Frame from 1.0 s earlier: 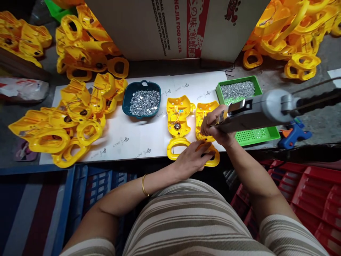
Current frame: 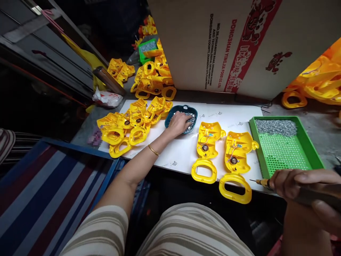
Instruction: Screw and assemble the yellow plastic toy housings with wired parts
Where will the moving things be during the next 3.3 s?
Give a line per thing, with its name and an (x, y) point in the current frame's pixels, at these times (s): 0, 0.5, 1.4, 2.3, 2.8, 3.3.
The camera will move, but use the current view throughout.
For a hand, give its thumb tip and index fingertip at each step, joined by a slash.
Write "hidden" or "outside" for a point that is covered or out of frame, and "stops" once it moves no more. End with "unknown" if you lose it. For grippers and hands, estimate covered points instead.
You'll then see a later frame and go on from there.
electric screwdriver: (317, 193) (333, 197) outside outside outside outside
small silver screw: hidden hidden hidden (226, 173) (227, 175) (252, 169)
left hand: (190, 122)/(191, 117) (190, 120)/(189, 119) (219, 168)/(219, 165) (225, 176)/(224, 174) (226, 179)/(224, 175) (212, 184)/(218, 171)
right hand: outside/(301, 181) (307, 200)/(294, 178) (323, 196)/(307, 175) (292, 196)/(286, 177) (289, 200)/(279, 176) (318, 187)/(306, 166)

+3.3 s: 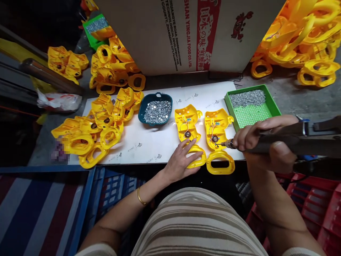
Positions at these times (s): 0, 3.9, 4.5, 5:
electric screwdriver: (296, 140) (268, 156) (274, 154) (278, 151)
left hand: (199, 167)/(202, 154) (161, 115)/(162, 112) (154, 108)/(157, 106) (201, 155)/(203, 144)
right hand: (277, 146)/(266, 129) (262, 159)/(256, 145) (255, 156)/(248, 143) (249, 159)/(240, 140)

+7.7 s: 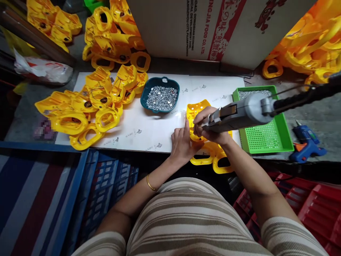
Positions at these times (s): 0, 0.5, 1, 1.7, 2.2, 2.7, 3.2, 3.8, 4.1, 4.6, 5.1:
electric screwdriver: (240, 115) outside outside outside stops
blue glue gun: (307, 142) (307, 142) (310, 146) (313, 150) (295, 155) (274, 161) (251, 167) stops
yellow toy housing with wires: (197, 124) (204, 122) (201, 118) (204, 107) (205, 106) (197, 115) stops
yellow toy housing with wires: (220, 148) (220, 148) (220, 148) (210, 135) (217, 134) (199, 142) (196, 142) stops
left hand: (203, 142)/(191, 125) (216, 169)/(224, 146) (195, 152)/(208, 155) (196, 154)/(203, 126) (204, 151)/(217, 119) (186, 154)/(202, 128) (211, 164)/(214, 131) (212, 163)/(215, 131) stops
right hand: (199, 134)/(194, 127) outside (303, 159)/(302, 141) (297, 151)/(306, 156) unknown

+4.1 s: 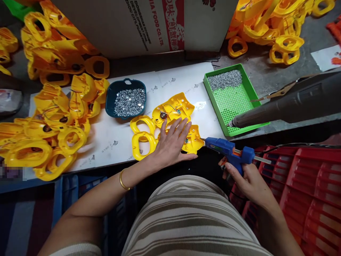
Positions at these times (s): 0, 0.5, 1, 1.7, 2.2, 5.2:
blue glue gun: (231, 152) (230, 151) (230, 151) (220, 120) (214, 115) (273, 125)
left hand: (197, 156)/(191, 124) (197, 156)/(191, 125) (197, 155)/(192, 124) (194, 117)/(180, 87) (193, 118)/(182, 90) (166, 138)/(163, 137)
right hand: (225, 165)/(221, 167) (224, 164)/(226, 173) (224, 163)/(230, 174) (211, 133)/(209, 132) (207, 125)/(205, 127) (235, 167)/(235, 163)

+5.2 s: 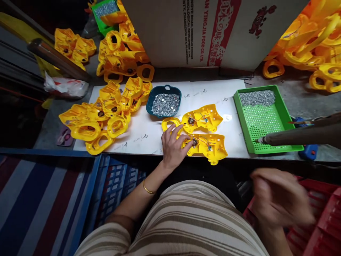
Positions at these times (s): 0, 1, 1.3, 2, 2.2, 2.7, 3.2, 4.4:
left hand: (191, 141)/(189, 140) (195, 144)/(194, 142) (194, 144)/(193, 143) (194, 141)/(197, 135) (198, 142)/(201, 138) (214, 146)/(215, 146) (217, 145)/(215, 147) (216, 153)/(216, 154)
right hand: (265, 184)/(265, 180) (200, 145)/(198, 144) (198, 146)/(197, 144) (200, 142)/(199, 140) (201, 143)/(200, 141) (219, 146)/(218, 143) (230, 150)/(226, 142) (219, 150)/(214, 144)

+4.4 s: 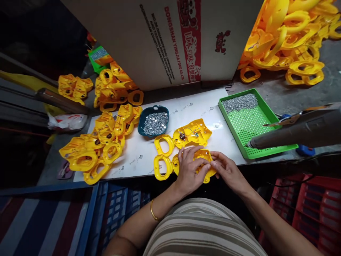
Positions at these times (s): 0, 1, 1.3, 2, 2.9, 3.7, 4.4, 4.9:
yellow toy housing with wires: (188, 135) (185, 137) (185, 137) (191, 135) (191, 136) (195, 133) (205, 129) (189, 167)
left hand: (208, 164)/(210, 165) (185, 150)/(182, 148) (173, 142)/(174, 140) (205, 131)/(206, 130) (207, 128)/(205, 131) (207, 125)/(207, 127) (219, 131)/(220, 107) (204, 180)/(198, 148)
right hand: (210, 161)/(207, 155) (186, 136)/(189, 136) (185, 130)/(186, 132) (207, 127)/(207, 128) (212, 128)/(207, 125) (204, 123)/(204, 120) unknown

